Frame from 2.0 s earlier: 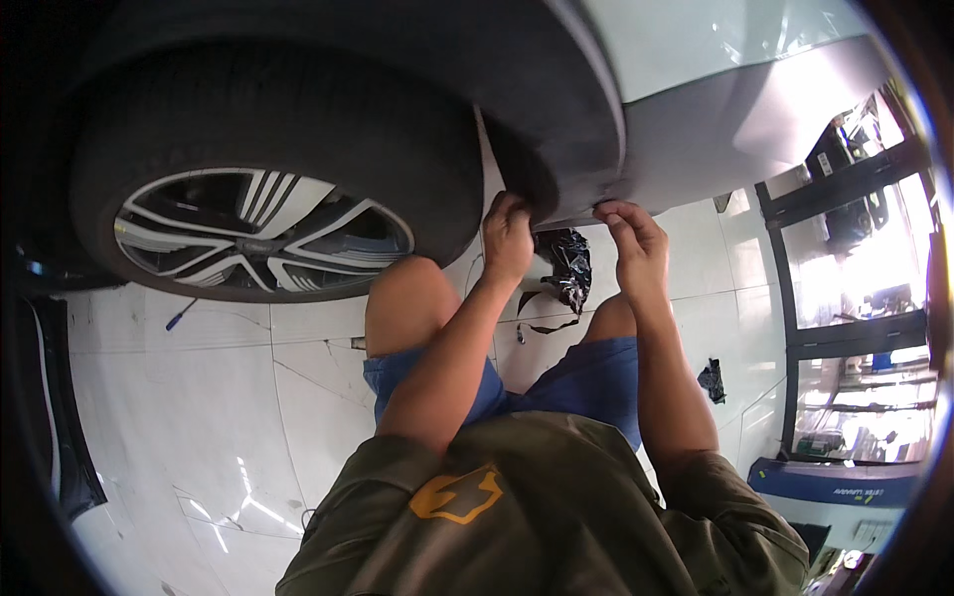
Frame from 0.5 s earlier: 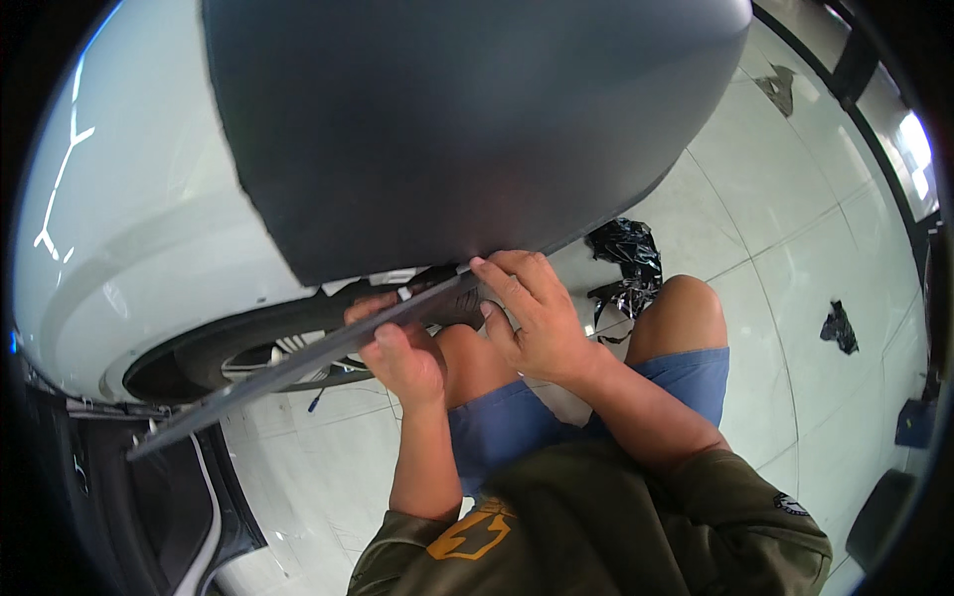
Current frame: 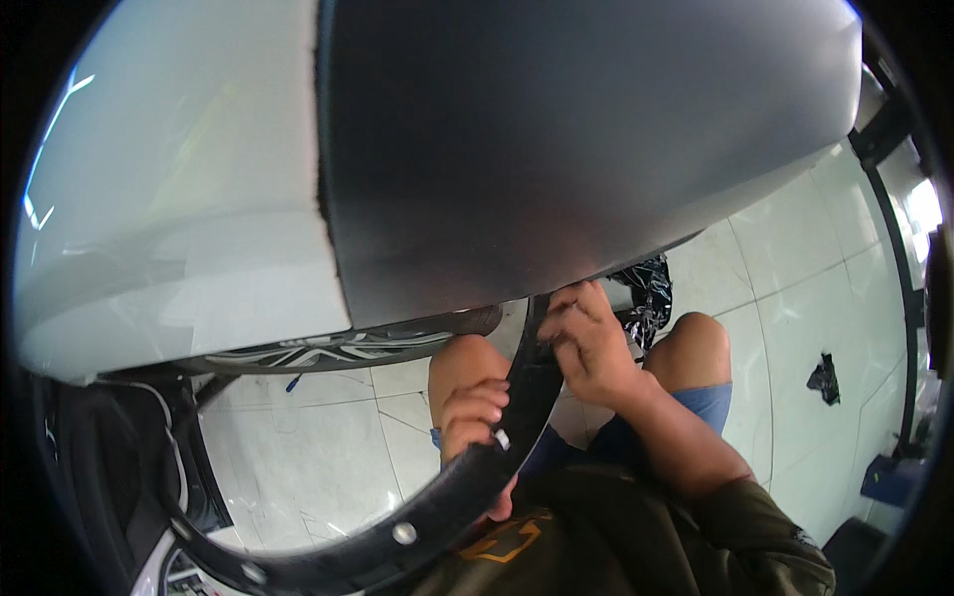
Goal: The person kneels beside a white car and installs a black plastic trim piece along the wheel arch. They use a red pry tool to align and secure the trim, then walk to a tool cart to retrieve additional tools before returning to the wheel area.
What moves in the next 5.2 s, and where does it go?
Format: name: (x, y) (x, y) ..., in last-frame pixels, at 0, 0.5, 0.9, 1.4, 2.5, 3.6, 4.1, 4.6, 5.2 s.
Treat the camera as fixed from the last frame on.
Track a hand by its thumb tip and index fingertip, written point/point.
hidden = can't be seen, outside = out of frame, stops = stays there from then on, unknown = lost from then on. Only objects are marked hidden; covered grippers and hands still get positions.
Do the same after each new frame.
black curved plastic wheel arch trim: (320, 571) (260, 465) (269, 531) (304, 535) (334, 512) (309, 468) (178, 448) (190, 410) (247, 437)
left hand: (490, 470)/(489, 416) (408, 464)/(437, 359) (342, 563)/(383, 462) (356, 570)/(412, 473) (384, 541)/(438, 428) (468, 477)/(420, 436) (312, 458)/(307, 435) (209, 381)/(191, 381) (226, 392)/(213, 389)
right hand: (572, 323)/(552, 306) (559, 321)/(564, 293) (570, 365)/(577, 339) (572, 346)/(556, 338) (578, 327)/(569, 311) (400, 528)/(358, 476) (242, 565)/(200, 532) (284, 567)/(258, 535) (219, 555)/(193, 526)

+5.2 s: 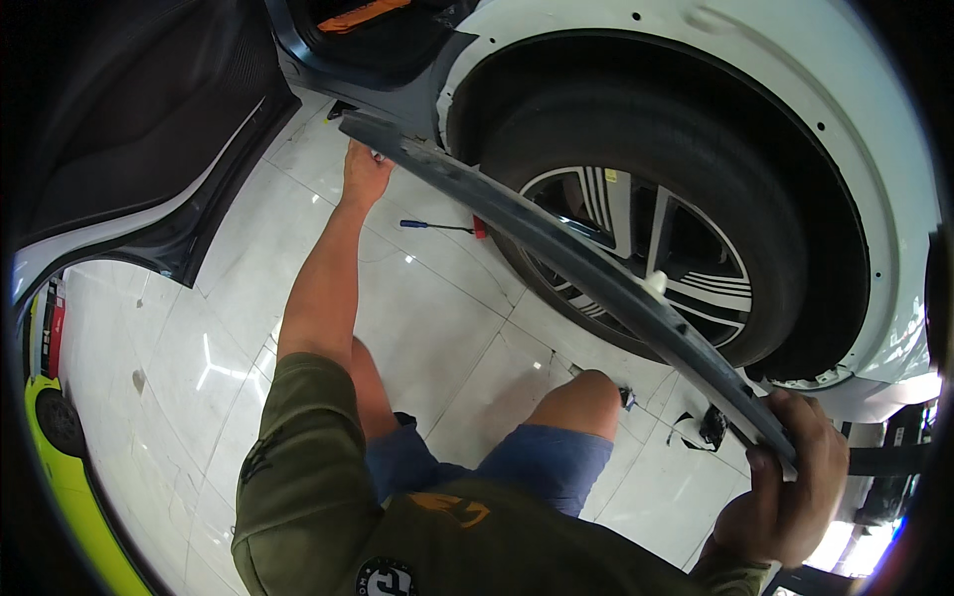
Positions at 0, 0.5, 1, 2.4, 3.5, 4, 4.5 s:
black curved plastic wheel arch trim: (619, 291) (713, 69) (523, 84) (633, 279) (572, 275) (603, 252) (612, 311)
left hand: (398, 160)/(387, 140) (396, 126)/(382, 111) (396, 125)/(399, 112) (473, 163)/(482, 157) (473, 152)/(488, 153) stops

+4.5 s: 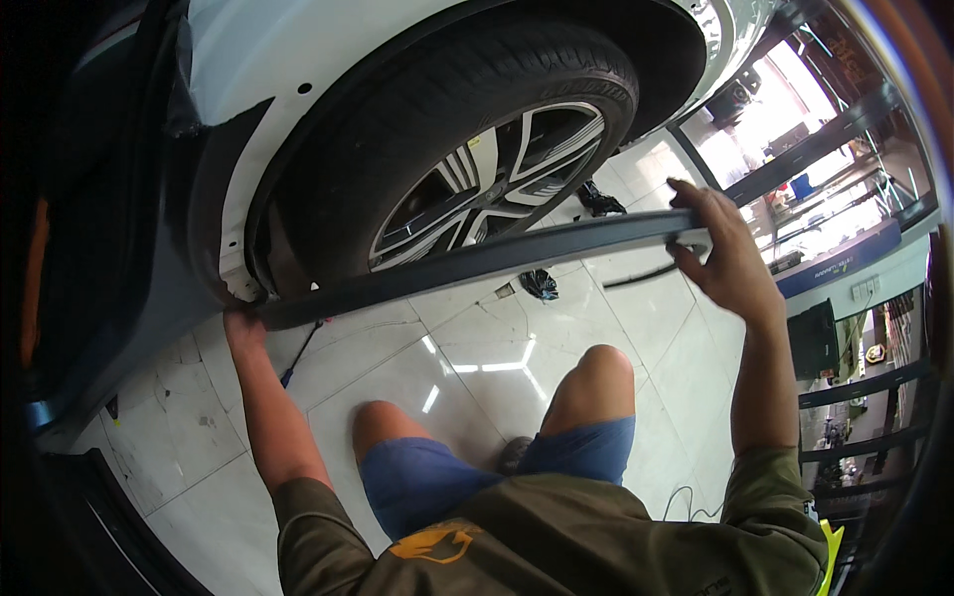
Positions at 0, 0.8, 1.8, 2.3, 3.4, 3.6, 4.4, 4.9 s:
black curved plastic wheel arch trim: (574, 241) (581, 249) (553, 398) (577, 301) (532, 320) (563, 277) (484, 250) (484, 250)
left hand: (231, 284)/(243, 270) (244, 300)/(255, 283) (234, 305)/(254, 292) (243, 298)/(260, 283) (277, 430)/(286, 429) (300, 510)/(303, 509) (276, 495)/(259, 512) (274, 499)/(258, 516)
right hand: (682, 246)/(677, 182) (709, 222)/(689, 139) (644, 411)/(637, 389) (663, 322)/(662, 282) (607, 394)/(588, 361) (576, 454)/(563, 452) (494, 447)/(481, 430) (365, 416)/(356, 401)

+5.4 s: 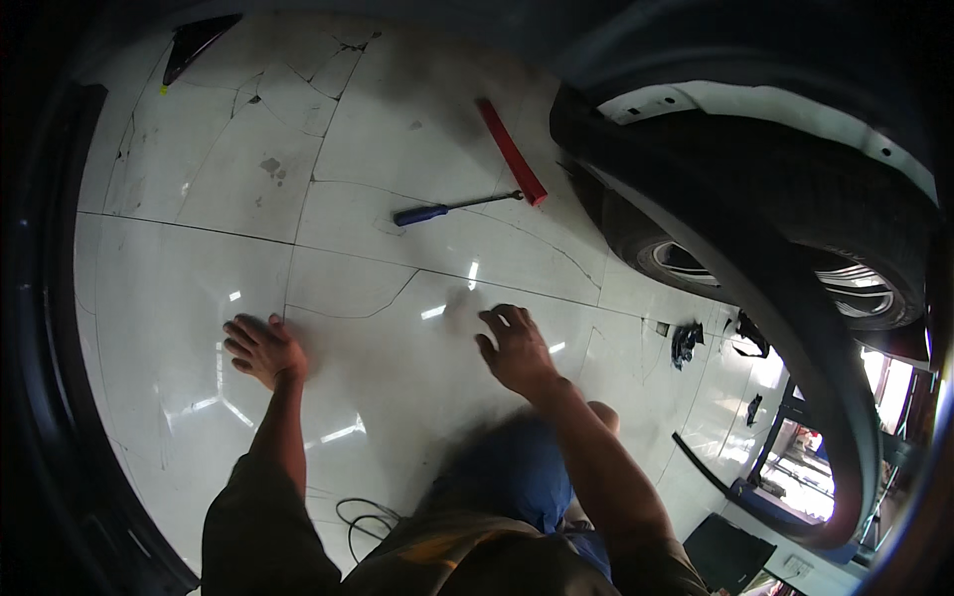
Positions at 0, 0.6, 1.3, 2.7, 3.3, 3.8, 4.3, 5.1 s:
black curved plastic wheel arch trim: (797, 313) (797, 313) (797, 313) (891, 213) (865, 236) (855, 199) (781, 206) (765, 191)
blue-handled metal clip remover: (449, 207) (449, 207) (449, 207) (449, 207) (449, 207) (449, 207) (449, 207) (469, 212)
left hand: (272, 320)/(235, 320) (416, 315)/(411, 289) (531, 223)/(550, 179) (623, 104)/(644, 101) (628, 115)/(651, 129) (618, 111)/(649, 126) (671, 149)/(685, 147) (721, 199)/(735, 187)
right hand: (477, 339)/(479, 314) (388, 311)/(382, 276) (520, 297)/(534, 276) (845, 233)/(898, 176) (834, 277)/(898, 235) (872, 273)/(928, 227) (465, 178)/(463, 148) (460, 207)/(484, 188)

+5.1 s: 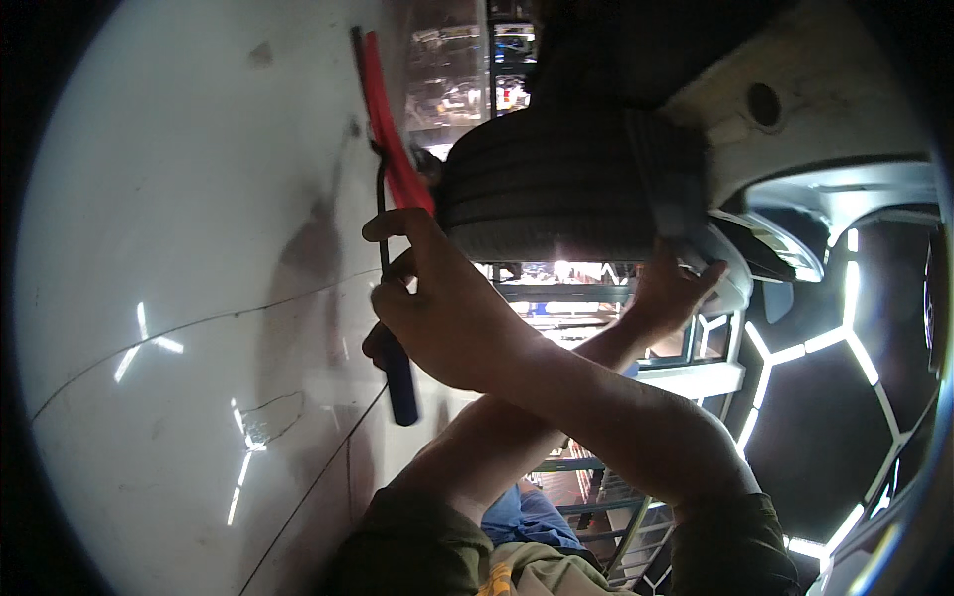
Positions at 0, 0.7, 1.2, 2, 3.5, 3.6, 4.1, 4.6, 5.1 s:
black curved plastic wheel arch trim: (723, 261) hidden hidden hidden (716, 289) (716, 289) (716, 289) (737, 272) (777, 273)
blue-handled metal clip remover: (389, 291) (642, 304) (601, 244) (625, 282) (570, 251) (597, 238) (536, 233) (457, 60) (410, 58)
right hand: (379, 287)/(388, 230) (666, 250)/(647, 237) (653, 221)/(638, 206) (636, 222)/(623, 203) (635, 209)/(624, 179) (629, 198)/(614, 172) (610, 204)/(595, 190) (736, 297)/(759, 276) (779, 308)/(808, 283)

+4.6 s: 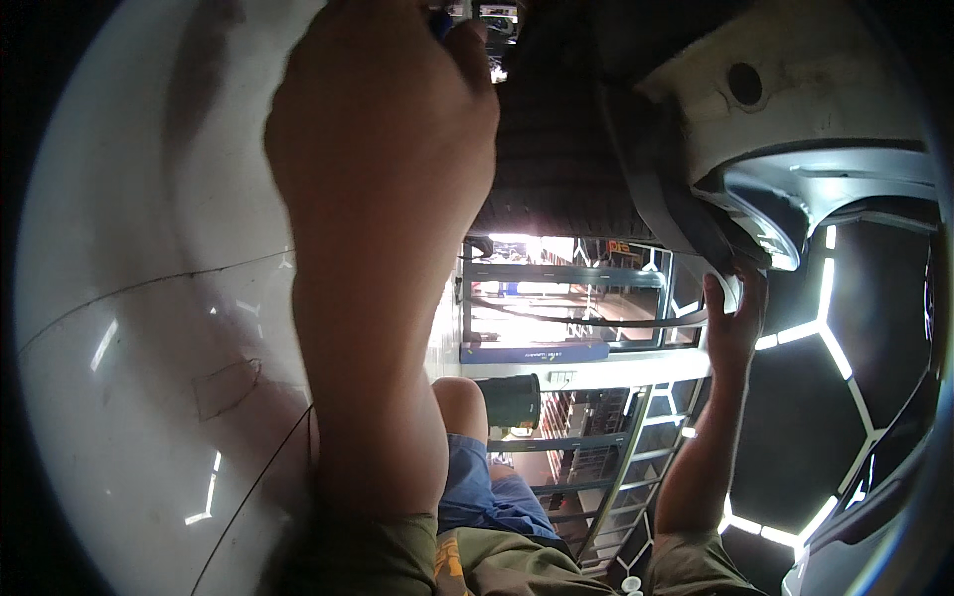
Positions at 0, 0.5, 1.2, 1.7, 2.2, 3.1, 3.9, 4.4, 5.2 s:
black curved plastic wheel arch trim: (723, 256) (764, 263) (801, 303) (829, 318) (788, 307) (759, 314) (730, 277) (756, 264) (739, 274)
blue-handled metal clip remover: (444, 21) (398, 18) (335, 20) stops
left hand: (475, 42)/(435, 30) (497, 23)/(462, 0) (652, 146)/(670, 134) (637, 132)/(661, 110) (658, 142)/(654, 116) (634, 126)/(645, 115) (641, 129)/(637, 126) (656, 144)/(645, 148) (653, 121)/(659, 124)
right hand: (721, 283)/(745, 263) (765, 299)/(795, 277) (775, 340)/(807, 318) (769, 332)/(813, 308) (732, 325)/(767, 303) (725, 334)/(754, 324) (726, 309)/(749, 296) (762, 294)/(787, 271) (734, 299)/(755, 275)

